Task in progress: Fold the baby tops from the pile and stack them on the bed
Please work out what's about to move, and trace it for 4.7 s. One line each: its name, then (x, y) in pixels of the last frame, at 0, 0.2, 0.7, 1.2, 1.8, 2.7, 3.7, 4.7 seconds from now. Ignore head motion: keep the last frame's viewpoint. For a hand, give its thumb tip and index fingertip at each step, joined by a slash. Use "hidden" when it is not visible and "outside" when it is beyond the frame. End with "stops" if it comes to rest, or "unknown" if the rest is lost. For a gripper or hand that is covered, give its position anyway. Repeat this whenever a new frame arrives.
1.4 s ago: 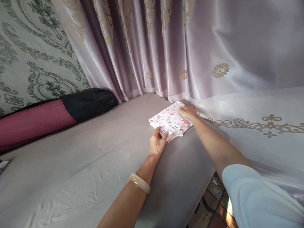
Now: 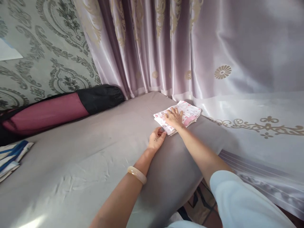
white printed long-sleeve baby top: hidden hidden outside outside outside outside outside (56, 144)
left hand: (165, 132)/(163, 128) (153, 141)/(152, 136) (123, 159)/(124, 156) (75, 169)/(77, 172) outside outside outside (33, 116)/(34, 112)
right hand: (166, 114)/(167, 111) (163, 118)/(165, 114) (163, 121)/(164, 116) (145, 137)/(141, 123) (117, 152)/(118, 144) (115, 154)/(114, 146) stops

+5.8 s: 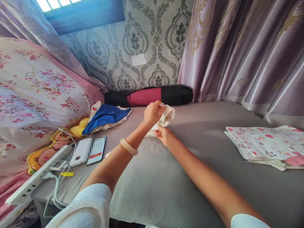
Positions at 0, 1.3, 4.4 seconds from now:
white printed long-sleeve baby top: (165, 118) (169, 131) (172, 116)
left hand: (164, 107)/(163, 108) (140, 112)/(137, 115) (152, 100)/(149, 100)
right hand: (158, 126)/(158, 127) (185, 116)/(185, 112) (197, 95)/(199, 98)

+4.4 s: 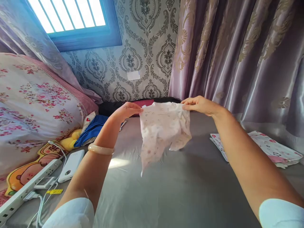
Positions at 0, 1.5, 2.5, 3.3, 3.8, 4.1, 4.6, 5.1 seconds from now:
white printed long-sleeve baby top: (163, 125) (164, 118) (160, 149) (160, 159) (160, 156) (160, 157) (159, 155) (159, 151)
left hand: (145, 112)/(143, 112) (142, 105)/(142, 104) (134, 116)/(134, 117) (144, 131)/(144, 133) (147, 131)/(147, 132) (150, 130)/(150, 131) (148, 131)/(145, 132) (140, 141)/(134, 144)
right hand: (181, 108)/(184, 111) (183, 103)/(185, 102) (180, 117)/(181, 117) (170, 132)/(171, 134) (167, 131)/(166, 130) stops

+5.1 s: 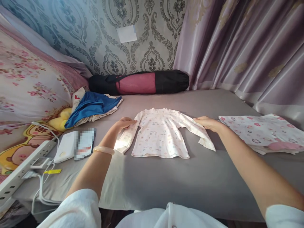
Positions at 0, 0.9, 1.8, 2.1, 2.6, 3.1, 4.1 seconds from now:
left hand: (139, 122)/(132, 125) (114, 113)/(117, 112) (117, 115)/(119, 116) (138, 111)/(138, 113) (143, 112)/(138, 113) (142, 111)/(141, 112) (138, 136)/(134, 140)

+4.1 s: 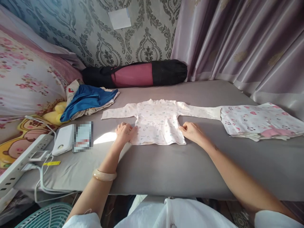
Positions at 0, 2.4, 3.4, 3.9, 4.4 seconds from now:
left hand: (136, 128)/(132, 131) (138, 119)/(137, 122) (142, 119)/(140, 117) (152, 125)/(146, 118) (155, 129)/(150, 121)
right hand: (180, 128)/(184, 132) (175, 117)/(179, 116) (175, 119)/(174, 115) (166, 122)/(171, 115) (164, 126)/(166, 118)

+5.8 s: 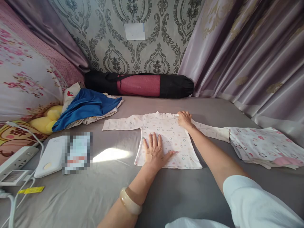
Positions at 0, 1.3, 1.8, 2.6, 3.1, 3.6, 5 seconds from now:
left hand: (174, 151)/(160, 135) (166, 143)/(149, 132) (159, 141)/(148, 132) (162, 144)/(158, 136) (174, 165)/(169, 146) (174, 161)/(170, 146) (172, 159)/(171, 148)
right hand: (179, 117)/(176, 115) (157, 112)/(156, 113) (164, 132)/(165, 125) (180, 178)/(169, 170) (187, 156)/(180, 153) (180, 161)/(174, 150) (223, 132)/(218, 131)

